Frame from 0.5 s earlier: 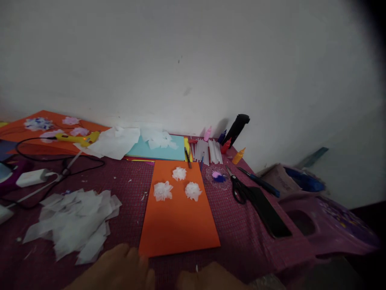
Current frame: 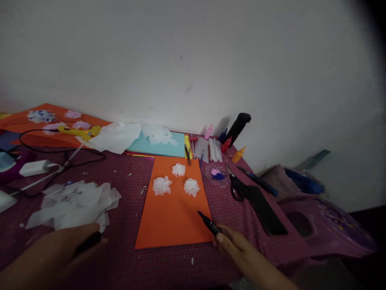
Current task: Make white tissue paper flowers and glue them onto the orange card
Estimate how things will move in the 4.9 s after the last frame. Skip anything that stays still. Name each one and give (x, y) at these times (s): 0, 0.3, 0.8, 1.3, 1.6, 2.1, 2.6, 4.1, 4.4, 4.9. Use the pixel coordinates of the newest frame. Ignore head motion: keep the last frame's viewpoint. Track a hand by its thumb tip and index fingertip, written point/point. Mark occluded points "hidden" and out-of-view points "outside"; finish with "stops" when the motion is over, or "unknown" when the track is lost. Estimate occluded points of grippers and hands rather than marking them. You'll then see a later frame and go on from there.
black marker pen with blue end: (210, 226) (212, 227) (236, 235) (200, 165) (201, 169) (198, 177) (194, 179) stops
black marker cap: hidden (122, 246) (162, 245) hidden hidden hidden hidden hidden hidden hidden
right hand: (219, 235)/(211, 233) (219, 238)/(212, 237) (233, 222)/(219, 221) (194, 165)/(192, 164) (194, 165)/(197, 169) (193, 175)/(191, 176) (187, 179)/(186, 178) stops

